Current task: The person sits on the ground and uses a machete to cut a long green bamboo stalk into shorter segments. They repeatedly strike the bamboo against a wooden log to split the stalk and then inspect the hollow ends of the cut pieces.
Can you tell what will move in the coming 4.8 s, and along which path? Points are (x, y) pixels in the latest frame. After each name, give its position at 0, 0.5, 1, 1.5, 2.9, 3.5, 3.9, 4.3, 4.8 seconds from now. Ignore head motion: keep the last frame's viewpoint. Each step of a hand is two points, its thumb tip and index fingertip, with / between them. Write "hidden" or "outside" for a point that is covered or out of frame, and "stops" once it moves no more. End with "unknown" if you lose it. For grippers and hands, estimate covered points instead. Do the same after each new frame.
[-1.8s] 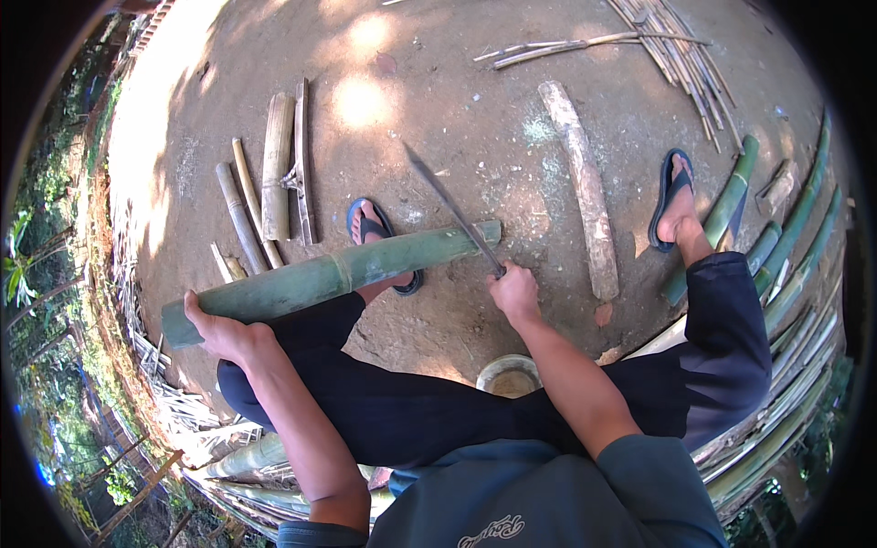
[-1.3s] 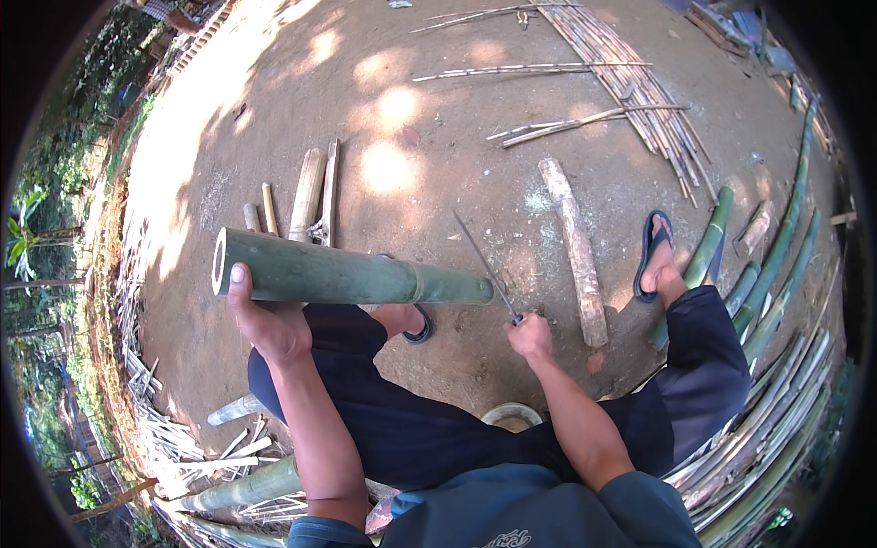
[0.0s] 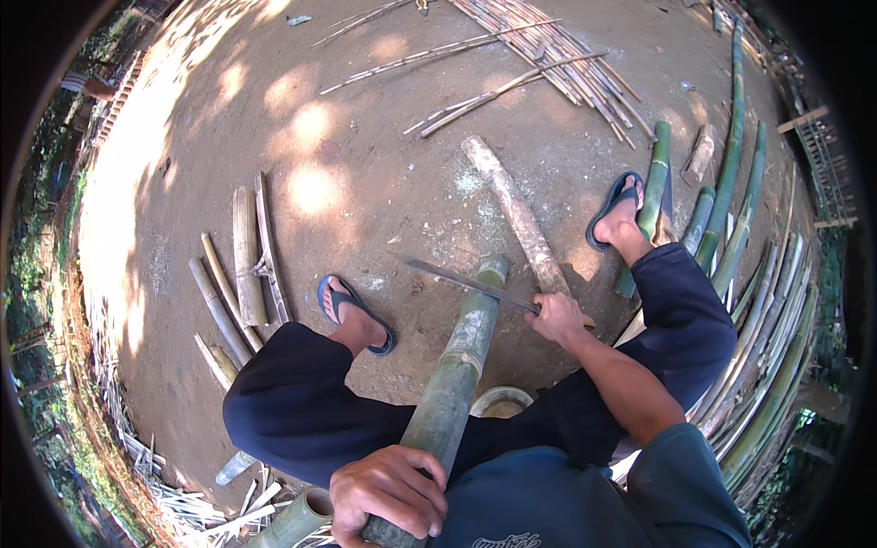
thick green bamboo segment: (451, 388) (393, 380) (436, 387) (467, 384) (481, 377) (431, 367) (442, 373) (432, 363) (449, 366)
machete with wooden handle: (477, 286) (399, 321) (409, 330) (431, 315) (421, 335) (380, 333) (403, 328) (440, 280) (385, 321)
left hand: outside/(422, 533) (277, 471)/(307, 446) (320, 506)/(355, 484) (366, 534)/(412, 510) (416, 543)/(443, 520) (281, 467)/(317, 450) (309, 494)/(359, 486) (283, 471)/(320, 444) (310, 497)/(330, 451)
right hand: (530, 315)/(539, 309) (482, 361)/(492, 353) (487, 372)/(496, 365) (497, 381)/(508, 372) (502, 372)/(512, 363) (474, 374)/(486, 369) (485, 374)/(491, 362) (482, 365)/(491, 356) (478, 366)/(490, 359)

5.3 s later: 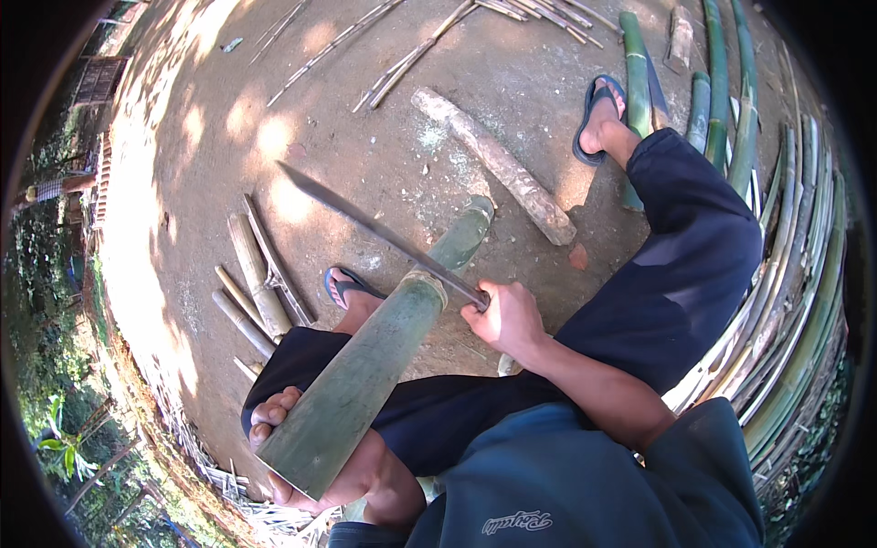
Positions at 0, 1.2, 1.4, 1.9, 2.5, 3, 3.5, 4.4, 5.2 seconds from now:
thick green bamboo segment: (382, 345) (379, 338) (377, 337) (374, 337) (373, 336) (368, 333) (369, 342) (362, 340) (360, 344)
machete with wooden handle: (395, 241) (363, 290) (392, 248) (395, 237) (361, 282) (389, 231) (358, 294) (402, 235) (341, 309)
left hand: (276, 484)/(261, 425) (268, 473)/(256, 412) (273, 477)/(258, 413) (265, 490)/(250, 413) (288, 489)/(246, 425) (283, 488)/(244, 414) (253, 496)/(253, 436) (280, 505)/(250, 437) (270, 486)/(257, 429)
right hand: (467, 322)/(479, 314) (461, 318)/(473, 307) (461, 311)/(475, 298) (464, 304)/(475, 296) (457, 319)/(470, 312) (458, 306)/(469, 300) (451, 328)/(464, 319) (458, 309)/(472, 305) (445, 321)/(458, 316)

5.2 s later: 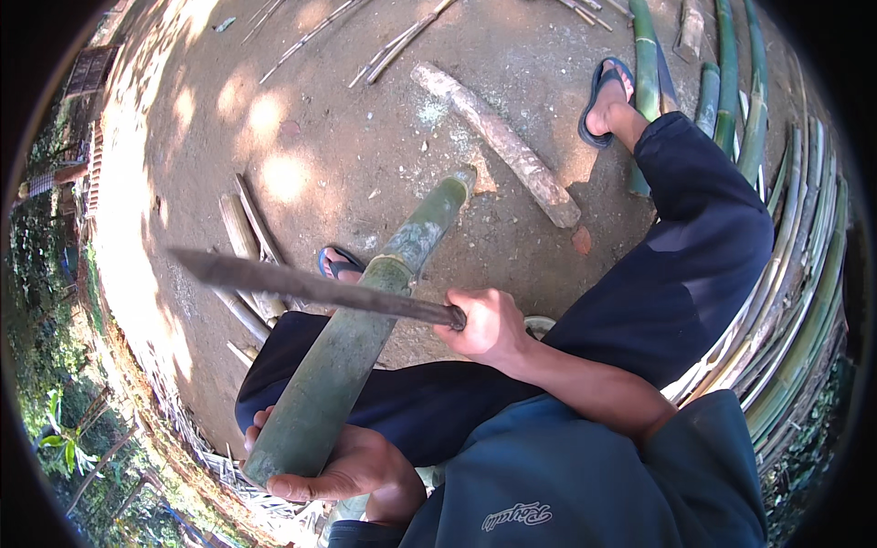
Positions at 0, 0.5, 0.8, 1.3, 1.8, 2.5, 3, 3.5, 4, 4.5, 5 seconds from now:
thick green bamboo segment: (356, 333) (349, 323) (356, 323) (356, 351) (338, 334) (353, 326) (361, 331) (381, 333) (378, 331) (374, 324) (358, 326)
machete with wooden handle: (336, 293) (335, 257) (343, 256) (326, 320) (395, 220) (346, 263) (381, 218) (354, 263) (347, 267) (376, 231) (343, 280)
left hand: (265, 489)/(250, 426) (261, 461)/(243, 430) (270, 465)/(254, 430) (288, 477)/(274, 436) (289, 509)/(245, 431) (299, 507)/(251, 442) (309, 516)/(254, 445) (342, 526)/(286, 467) (333, 527)/(281, 453) (317, 514)/(274, 448) (293, 497)/(258, 437)
right hand: (446, 306)/(459, 300) (434, 313)/(446, 297) (439, 321)/(453, 308) (445, 316)/(456, 301) (455, 290)/(465, 278) (440, 310)/(451, 298) (449, 292)/(461, 283) (454, 305)/(464, 294) (446, 302)/(456, 291) (445, 303)/(453, 290) (436, 310)/(449, 292)

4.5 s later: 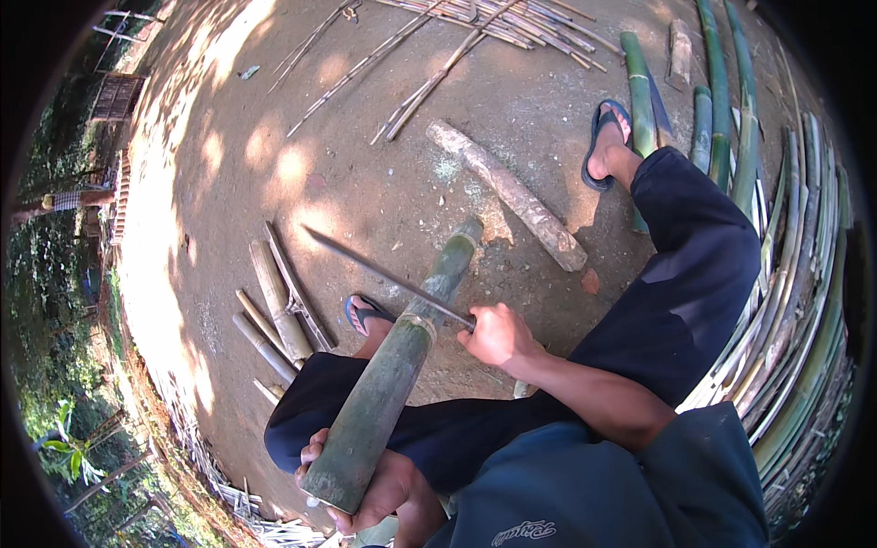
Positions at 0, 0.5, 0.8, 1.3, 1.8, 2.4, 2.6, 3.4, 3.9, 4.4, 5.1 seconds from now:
thick green bamboo segment: (397, 360) (383, 362) (367, 357) (365, 362) (368, 363) (325, 326) (319, 310) (309, 323) (323, 322) (346, 322) (355, 335)
machete with wooden handle: (399, 281) (370, 324) (392, 270) (399, 268) (374, 294) (383, 214) (394, 241) (372, 230) (343, 251) (395, 235) (335, 301)
left hand: (338, 523)/(303, 464) (316, 509)/(289, 454) (289, 486)/(269, 433) (293, 490)/(270, 435) (297, 493)/(273, 438) (219, 430)/(223, 349) (200, 399)/(217, 318) (210, 398)/(224, 312) (215, 414)/(230, 330) (235, 447)/(237, 349) (259, 474)/(236, 392)
right hand: (461, 344)/(469, 333) (453, 350)/(464, 334) (442, 315)/(441, 316) (435, 297)/(441, 325) (419, 304)/(433, 331) (442, 306)/(438, 270) (450, 300)/(446, 267) (442, 298)/(446, 276) (441, 301)/(443, 281) (458, 305)/(464, 288) (437, 333)/(440, 315)

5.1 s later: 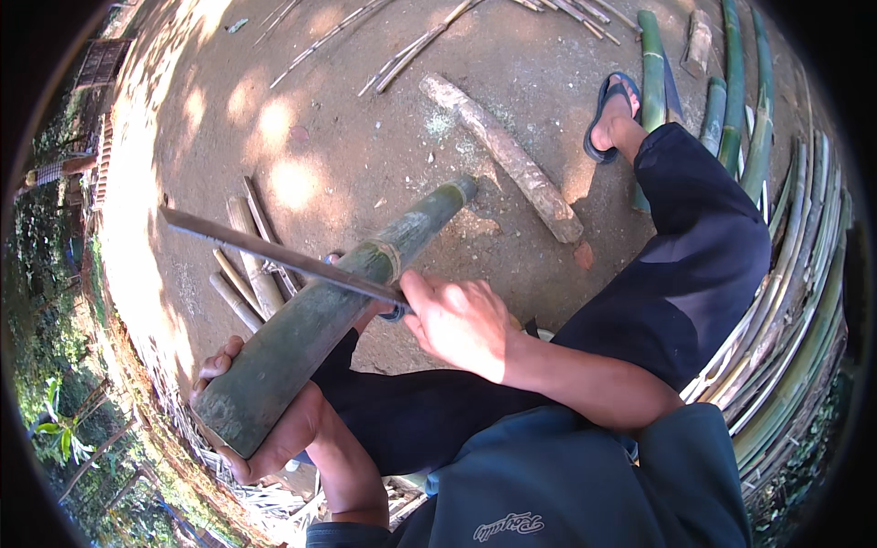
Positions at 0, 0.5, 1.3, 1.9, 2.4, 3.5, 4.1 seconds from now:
thick green bamboo segment: (329, 307) (341, 319) (327, 312) (296, 248) (296, 246) (293, 261) (305, 290)
machete with wooden handle: (308, 266) (358, 236) (342, 262) (472, 207) (437, 197) (342, 196) (356, 207)
left hand: (228, 465)/(199, 375) (259, 491)/(218, 409) (216, 428)/(211, 386) (172, 288)/(165, 278) (168, 270)/(173, 264) (169, 311)/(182, 284) (211, 385)/(184, 313)
right hand: (420, 303)/(425, 284) (440, 293)/(448, 279) (438, 306)/(444, 287) (497, 266)/(504, 255) (485, 248)/(493, 235) (421, 270)/(430, 253) (447, 273)/(456, 260)

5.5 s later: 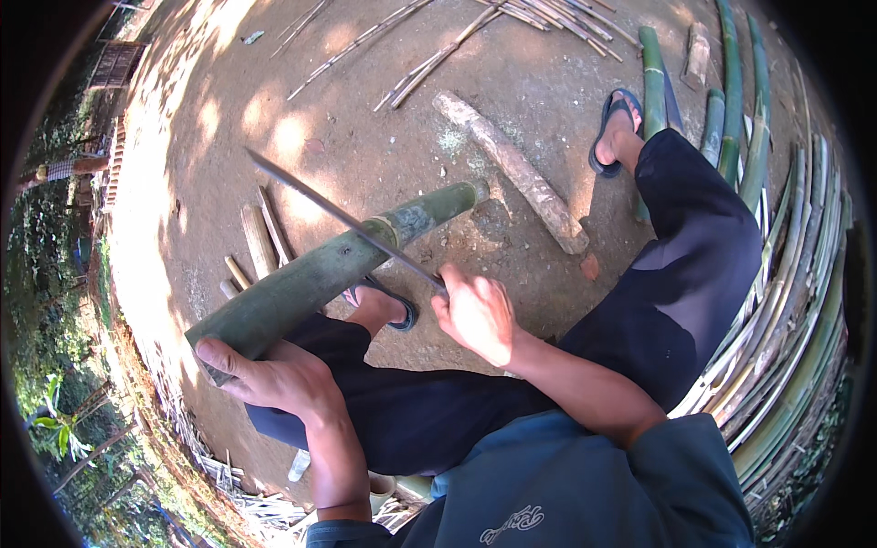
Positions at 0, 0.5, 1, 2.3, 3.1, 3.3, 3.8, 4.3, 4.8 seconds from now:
thick green bamboo segment: (329, 269) (330, 260) (328, 258) (330, 267) (298, 225) (279, 189) (284, 174) (275, 197) (292, 250)
machete with wooden handle: (360, 229) (392, 202) (429, 193) (366, 221) (504, 212) (512, 213) (517, 220) (511, 218) (436, 198)
left hand: (198, 349)/(205, 314) (206, 328)/(207, 311) (206, 330)/(205, 307) (218, 340)/(220, 310) (207, 234)/(187, 238) (200, 167)/(194, 180) (213, 143)/(197, 159) (181, 159)/(192, 162) (187, 231)/(203, 223)
right hand: (447, 294)/(452, 279) (456, 268)/(461, 254) (462, 264)/(471, 251) (438, 283)/(446, 268) (517, 270)/(526, 265) (521, 265)/(535, 258) (526, 270)/(541, 263) (528, 258)/(540, 262) (457, 265)/(473, 269)

